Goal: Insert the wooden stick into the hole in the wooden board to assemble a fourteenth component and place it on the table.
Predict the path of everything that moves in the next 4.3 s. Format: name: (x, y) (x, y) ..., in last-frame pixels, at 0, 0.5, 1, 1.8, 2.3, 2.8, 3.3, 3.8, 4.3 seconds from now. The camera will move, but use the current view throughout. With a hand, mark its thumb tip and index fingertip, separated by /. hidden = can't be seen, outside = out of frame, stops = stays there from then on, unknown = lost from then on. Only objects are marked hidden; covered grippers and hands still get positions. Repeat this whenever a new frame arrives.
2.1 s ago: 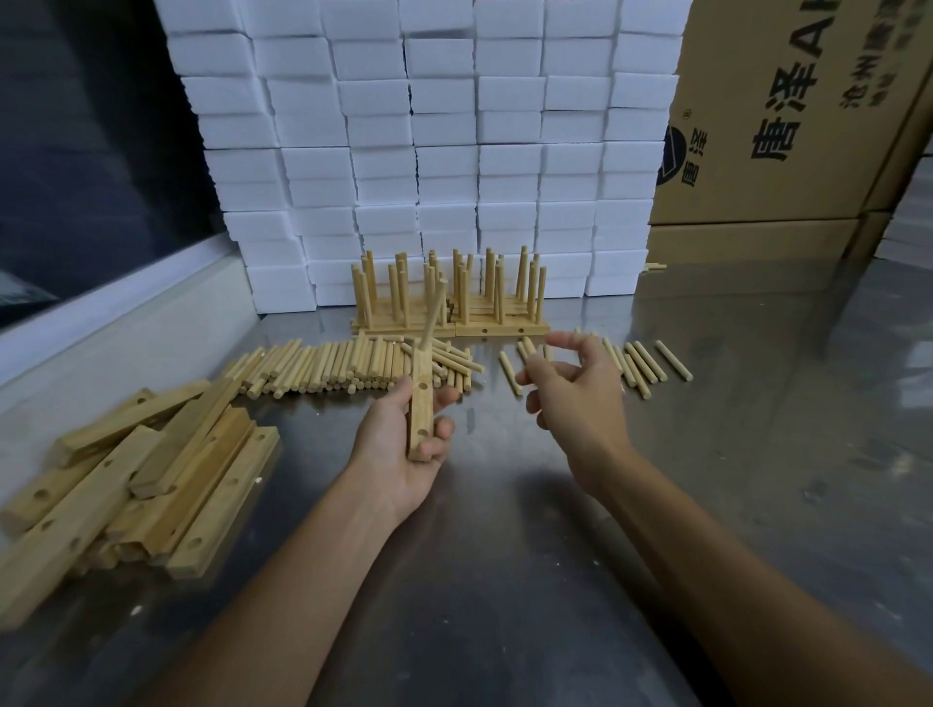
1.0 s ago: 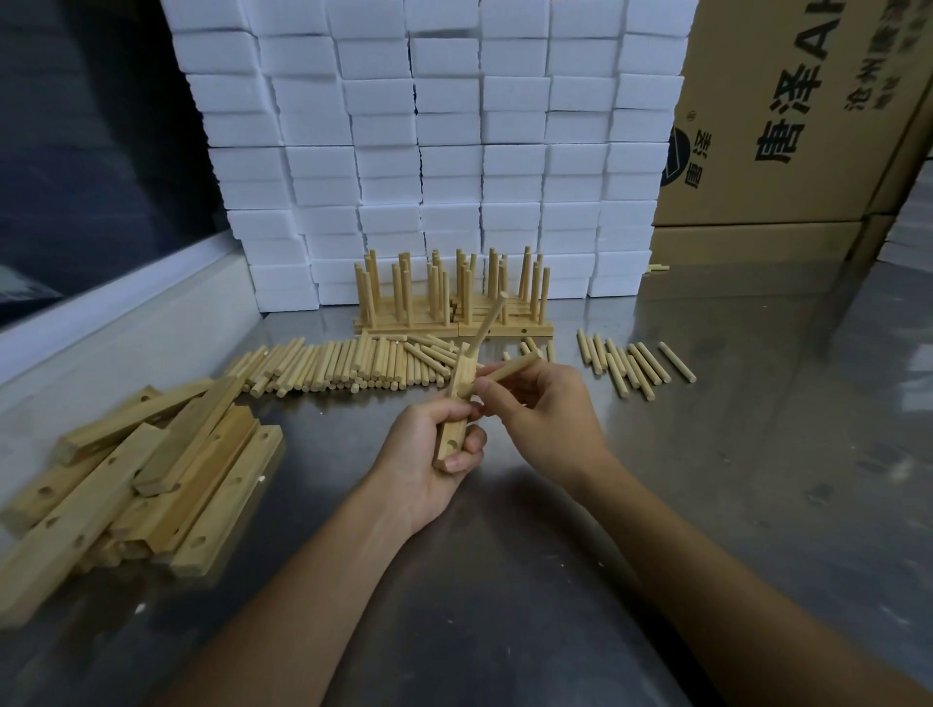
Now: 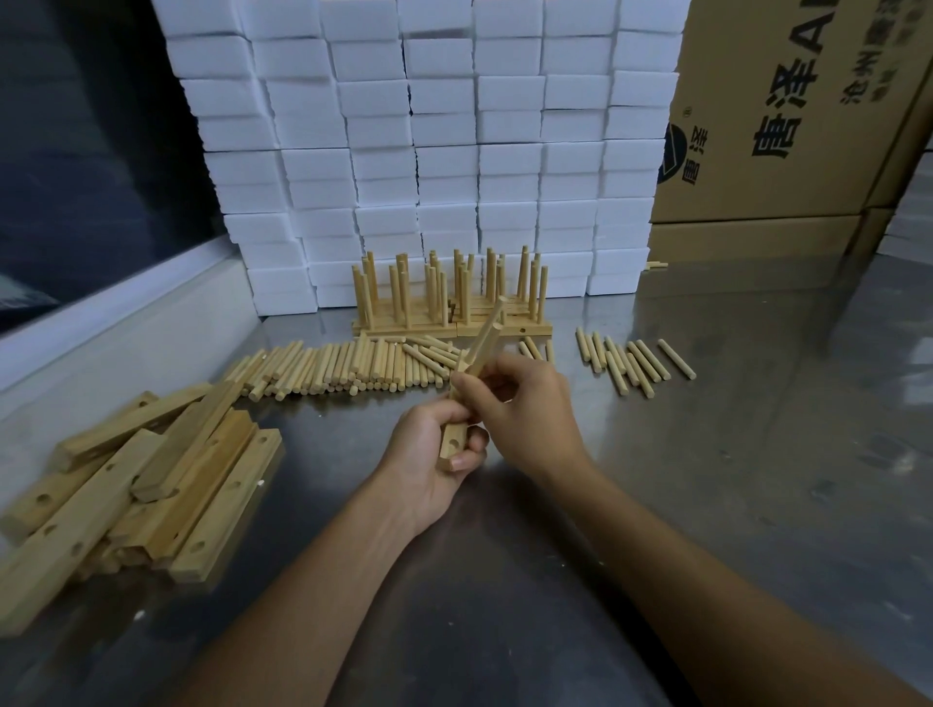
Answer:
wooden board with holes: (456, 411) (442, 409) (431, 408) stops
round wooden stick: (483, 354) (448, 357) (434, 353) stops
round wooden stick: (513, 372) (513, 372) (513, 372) (526, 396) (537, 349) (519, 362) (518, 367) (488, 409) (510, 406)
left hand: (470, 411)/(491, 390) (461, 407)/(468, 392) (431, 391)/(457, 385) (438, 390)/(459, 384) (435, 388)/(460, 384) (429, 387)/(461, 380) (426, 390)/(447, 378) stops
right hand: (459, 372)/(468, 390) (515, 384)/(517, 402) (511, 392)/(519, 378) (529, 398)/(544, 397) (541, 378)/(526, 350) (516, 357)/(508, 341) (495, 365)/(490, 366) (516, 354)/(498, 353) (513, 339)/(514, 344)

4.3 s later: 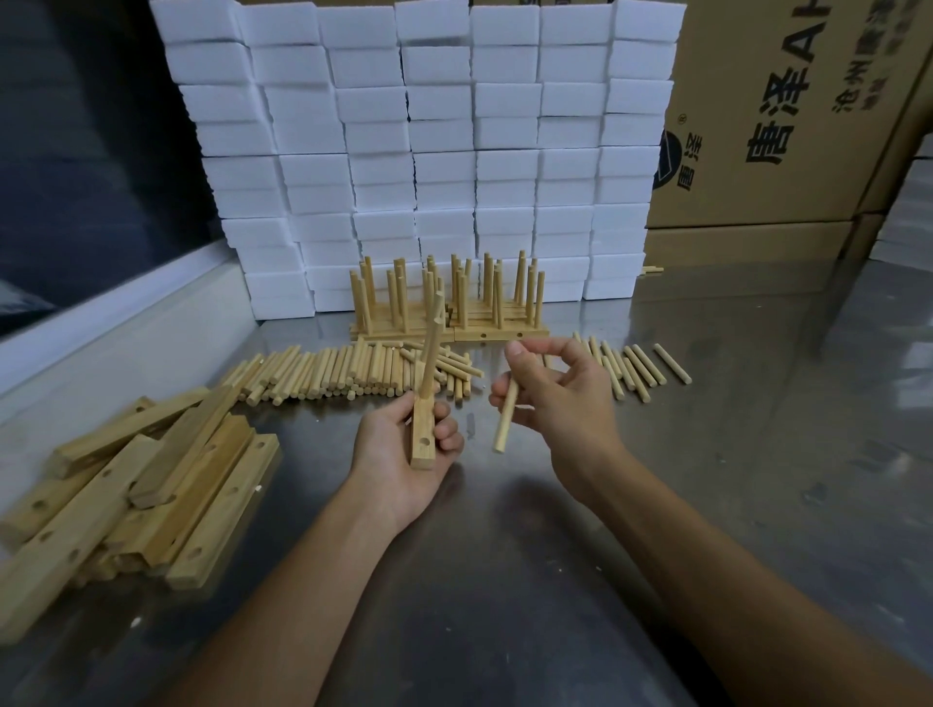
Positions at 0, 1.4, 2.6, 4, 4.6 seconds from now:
wooden board with holes: (424, 414) (441, 405) (434, 396) (590, 347) (575, 321)
round wooden stick: (432, 359) (455, 355) (454, 355) (605, 305) (579, 287)
round wooden stick: (507, 411) (461, 398) (465, 402) (643, 329) (612, 290)
left hand: (422, 394)/(446, 386) (431, 388)/(467, 390) (430, 387)/(471, 391) (429, 396)/(438, 385) (488, 408)/(488, 413)
right hand: (511, 345)/(511, 350) (442, 421)/(437, 418) (427, 433)/(433, 422) (614, 364)/(617, 375) (606, 324)/(613, 318)

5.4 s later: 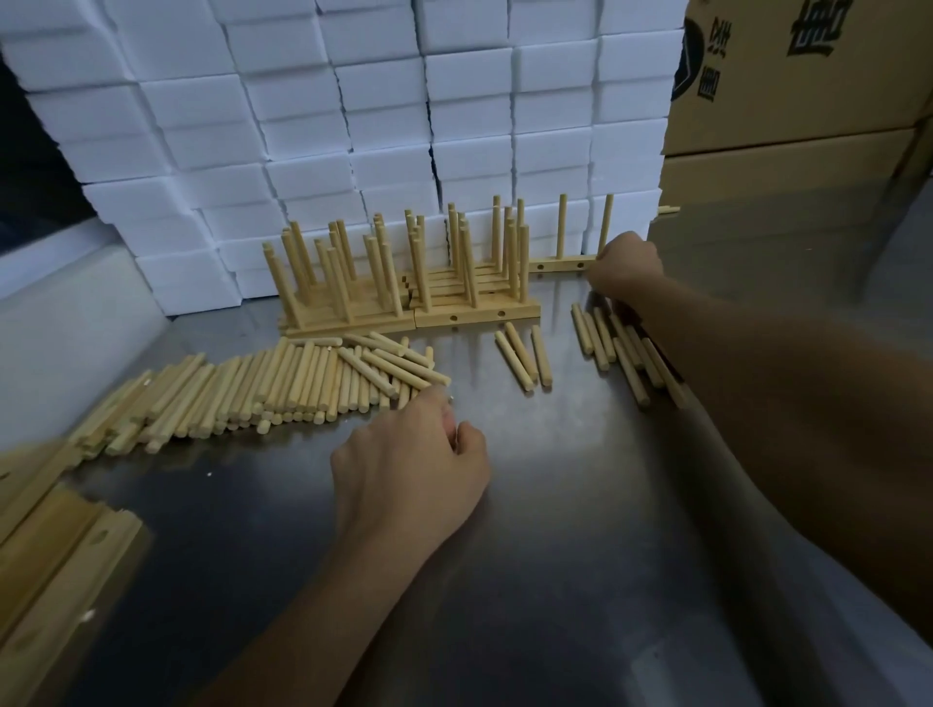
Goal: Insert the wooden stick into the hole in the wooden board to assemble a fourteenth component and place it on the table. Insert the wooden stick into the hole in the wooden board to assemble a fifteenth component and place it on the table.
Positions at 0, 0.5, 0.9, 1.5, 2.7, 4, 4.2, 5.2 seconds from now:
wooden board with holes: (17, 496) (17, 496) (17, 496) (17, 496) (277, 387) (342, 452) (346, 449) (305, 448)
left hand: (459, 409)/(442, 436) (454, 414)/(440, 439) (438, 443)/(439, 471) (285, 409)/(286, 436) (269, 378)/(238, 346) (345, 410)/(369, 407) (337, 423)/(364, 413) (346, 401)/(352, 396)
right hand: (608, 278)/(604, 277) (611, 271)/(594, 269) (614, 360)/(601, 366) (590, 390)/(570, 388) (576, 398)/(559, 391) (531, 416)/(519, 402) (461, 397)/(459, 364) (446, 449)/(435, 448)

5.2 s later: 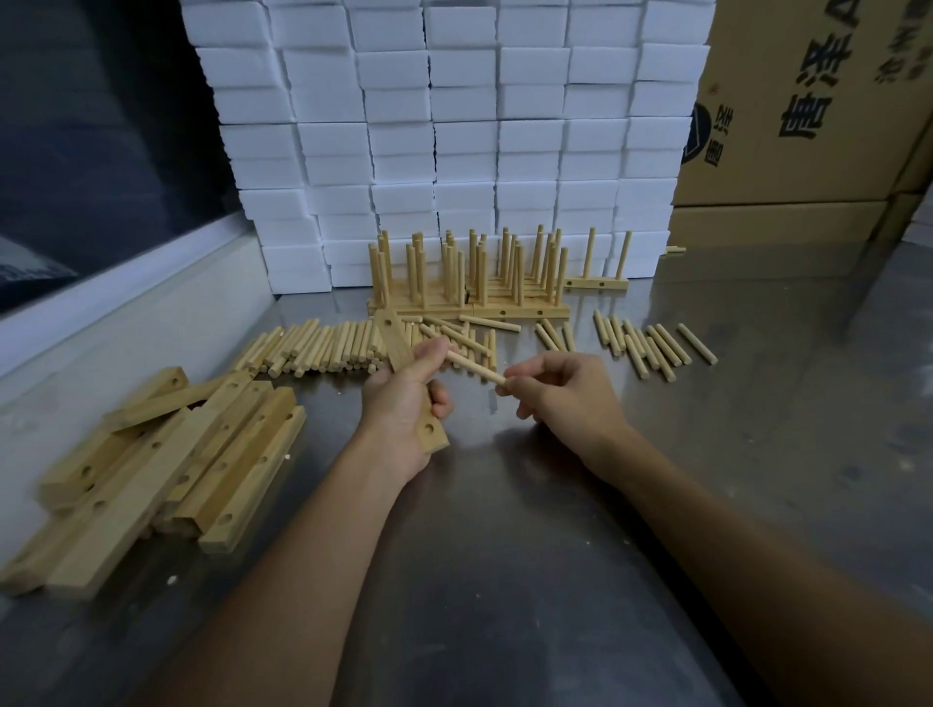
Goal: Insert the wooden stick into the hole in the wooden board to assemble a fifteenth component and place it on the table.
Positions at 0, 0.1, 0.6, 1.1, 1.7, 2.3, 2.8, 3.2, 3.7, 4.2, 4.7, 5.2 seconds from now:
wooden board with holes: (410, 379) (410, 379) (413, 381) (442, 380) (469, 380) (470, 369) (476, 371) (481, 371) (435, 377) (413, 379) (418, 382) (420, 381)
round wooden stick: (474, 366) (474, 366) (491, 351) (504, 357) (525, 349) (519, 351) (516, 352) (519, 353) (460, 303) (419, 296) (417, 296) (425, 296)
round wooden stick: (491, 348) (491, 348) (491, 348) (491, 348) (491, 348) (491, 348) (491, 348) (491, 348) (491, 348) (491, 348) (508, 348) (532, 374)
left hand: (449, 345)/(448, 345) (448, 346)/(443, 343) (453, 344)/(449, 351) (471, 345)/(469, 359) (471, 338)/(495, 339) (485, 359)/(492, 367) (495, 366)/(493, 368) (502, 358)/(506, 362) (428, 339)/(444, 354) (404, 338)/(427, 350) stops
right hand: (511, 382)/(505, 380) (509, 380)/(503, 377) (524, 359)/(523, 338) (519, 337)/(511, 317) (511, 341)/(506, 330) (515, 348)/(509, 344) (522, 350)/(514, 366) (525, 354)/(516, 362) (571, 338)/(552, 353) (482, 381)/(491, 377) (491, 363)/(517, 392) (537, 385)/(542, 369)

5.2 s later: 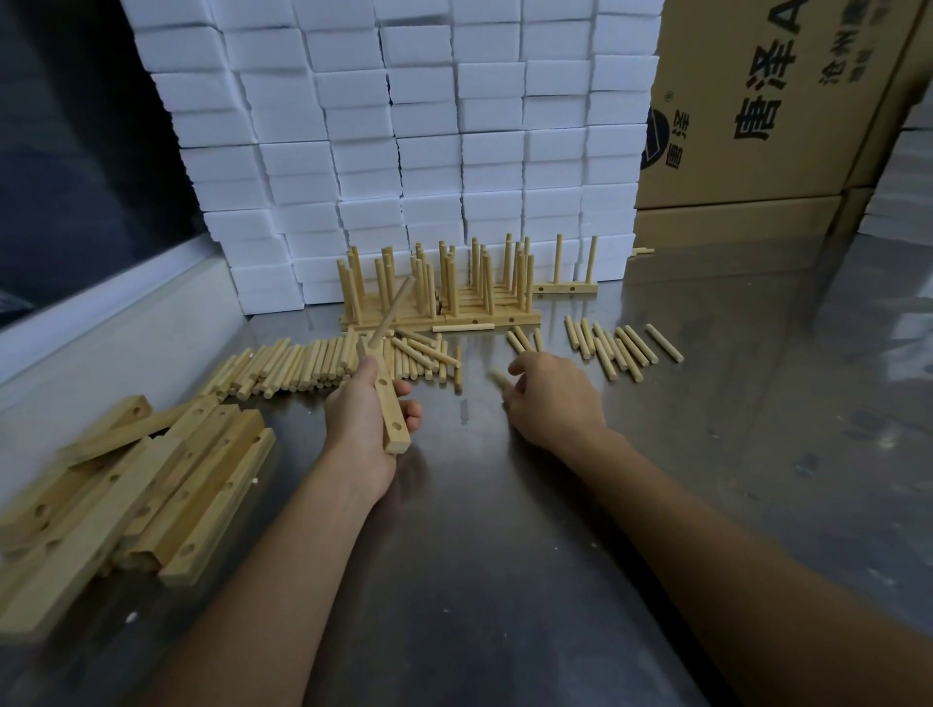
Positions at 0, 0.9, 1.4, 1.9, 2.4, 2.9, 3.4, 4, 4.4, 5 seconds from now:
wooden board with holes: (386, 396) (388, 396) (386, 389) (386, 388) (400, 385) (406, 388) (418, 382) (444, 379) stops
round wooden stick: (391, 311) (379, 304) (367, 300) (371, 298) (402, 294) (412, 299) (427, 294) (472, 298) (482, 305) (479, 314)
round wooden stick: (501, 382) (510, 357) (515, 341) (515, 341) (480, 335) (468, 342) (469, 327) (467, 357) (472, 378) hidden
left hand: (372, 356)/(399, 366) (387, 367)/(399, 367) (388, 371)/(404, 368) (392, 369)/(405, 368) (404, 369)/(416, 370) (411, 372)/(423, 375) (422, 368)/(437, 369) (458, 380)/(471, 361) (462, 391)/(476, 369) (459, 403)/(473, 389)
right hand: (508, 393)/(512, 377) (493, 340)/(516, 379) (512, 361)/(513, 328) (502, 368)/(506, 333) (507, 350)/(500, 350) (495, 339)/(499, 345) (498, 328)/(486, 325) (477, 354)/(470, 352) (470, 376)/(461, 368) (465, 380)/(471, 375)

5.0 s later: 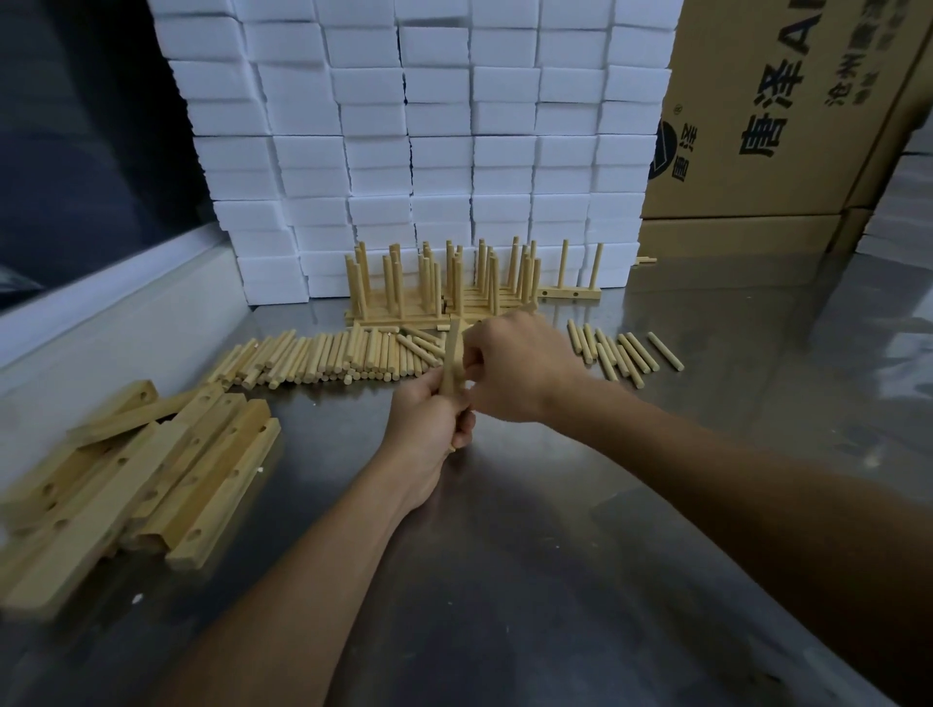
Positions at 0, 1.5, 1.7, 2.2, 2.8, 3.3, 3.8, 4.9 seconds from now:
wooden board with holes: (453, 382) (449, 379) (450, 381) (453, 381) (396, 377) (402, 375) (390, 378) (416, 352)
round wooden stick: (488, 315) hidden hidden hidden (387, 301) (388, 297) (359, 304) (408, 275)
round wooden stick: hidden hidden hidden hidden (407, 330) (413, 328) (384, 329) (424, 343)
round wooden stick: hidden hidden hidden (430, 344) (430, 344) (434, 350) (452, 328) (476, 385)
left hand: (464, 402)/(479, 388) (452, 410)/(475, 395) (458, 401)/(477, 391) (458, 379)/(478, 373) (403, 365)/(420, 361) (402, 360)/(426, 358) (421, 347)/(427, 361) (455, 366)/(457, 372)
right hand: (472, 379)/(479, 374) (452, 360)/(477, 360) (455, 359)/(471, 359) (470, 357)/(480, 365) (485, 371)/(491, 390) (451, 356)/(459, 364) (466, 347)/(476, 350) (457, 385)/(453, 379)

